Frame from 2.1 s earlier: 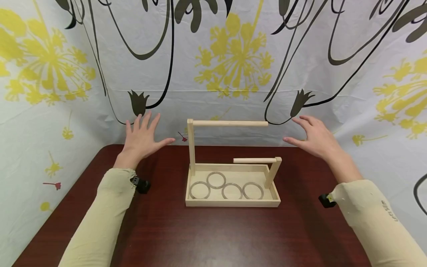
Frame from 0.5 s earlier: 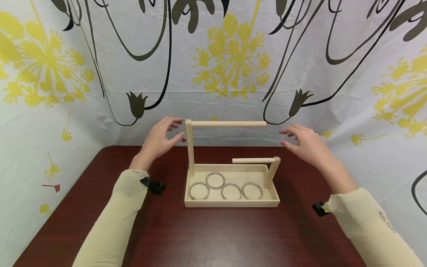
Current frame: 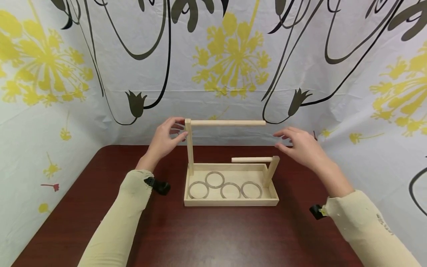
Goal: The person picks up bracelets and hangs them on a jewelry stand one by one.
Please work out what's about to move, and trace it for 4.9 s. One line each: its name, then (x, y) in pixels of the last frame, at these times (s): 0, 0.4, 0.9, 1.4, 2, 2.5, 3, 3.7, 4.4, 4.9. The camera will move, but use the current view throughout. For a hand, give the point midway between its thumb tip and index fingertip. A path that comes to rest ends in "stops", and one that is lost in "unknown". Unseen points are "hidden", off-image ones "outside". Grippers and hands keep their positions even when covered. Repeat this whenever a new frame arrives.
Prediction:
right hand: (279, 140) (272, 145) (263, 151) (249, 159) (233, 167) (228, 173) (221, 180) (217, 180) (217, 173) (219, 171)

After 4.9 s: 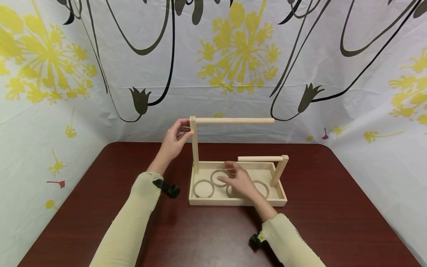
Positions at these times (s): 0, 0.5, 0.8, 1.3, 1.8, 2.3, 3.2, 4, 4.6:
translucent pink bracelet: (220, 178) (220, 178) (220, 178) (218, 176) (215, 175) (212, 175) (210, 172) (215, 164) (233, 152)
right hand: (225, 170) (224, 176) (223, 177) (221, 175) (217, 175) (215, 175) (212, 171) (218, 163) (238, 152)

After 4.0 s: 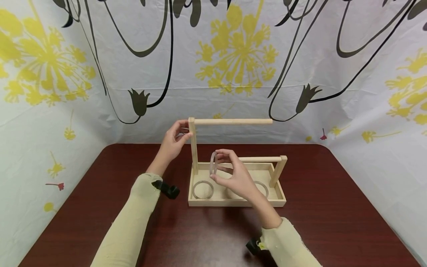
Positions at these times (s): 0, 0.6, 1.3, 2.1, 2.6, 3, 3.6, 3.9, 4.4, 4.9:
translucent pink bracelet: (213, 165) (232, 152) (262, 134) (271, 123) (268, 123) (261, 124) (250, 125) (247, 124) (240, 124) (236, 125)
right hand: (217, 164) (236, 153) (267, 134) (275, 122) (271, 121) (264, 124) (254, 127) (251, 127) (246, 127) (241, 128)

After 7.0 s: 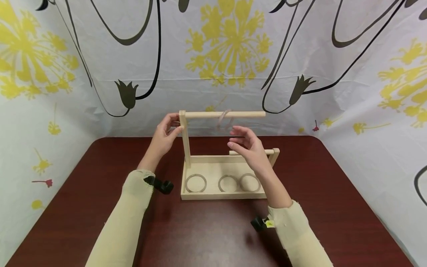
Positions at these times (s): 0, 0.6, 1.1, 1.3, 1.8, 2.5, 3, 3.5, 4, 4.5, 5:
right hand: (235, 135) (224, 148) (218, 155) (216, 157) (212, 163) (209, 170) (207, 173) (204, 177) (201, 180) stops

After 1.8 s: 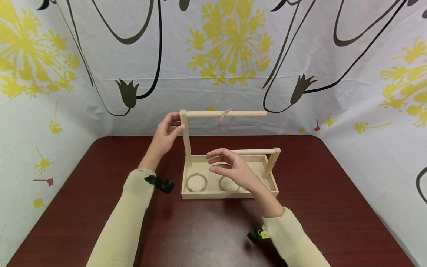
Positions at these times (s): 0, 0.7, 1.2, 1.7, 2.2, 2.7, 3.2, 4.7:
translucent pink bracelet: (196, 182) (196, 182) (196, 182) (196, 182) (196, 182) (196, 182) (196, 181) (197, 171)
right hand: (213, 163) (210, 169) (208, 172) (205, 176) (202, 180) (201, 182) (199, 181) (200, 169)

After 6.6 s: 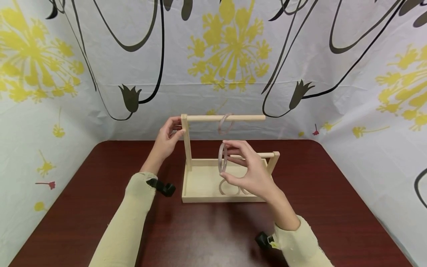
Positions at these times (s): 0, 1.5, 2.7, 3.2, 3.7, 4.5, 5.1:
translucent pink bracelet: (223, 159) (250, 142) (261, 128) (263, 126) (262, 124) (260, 121) (257, 119)
right hand: (226, 159) (255, 142) (265, 128) (268, 125) (267, 123) (264, 120) (260, 119)

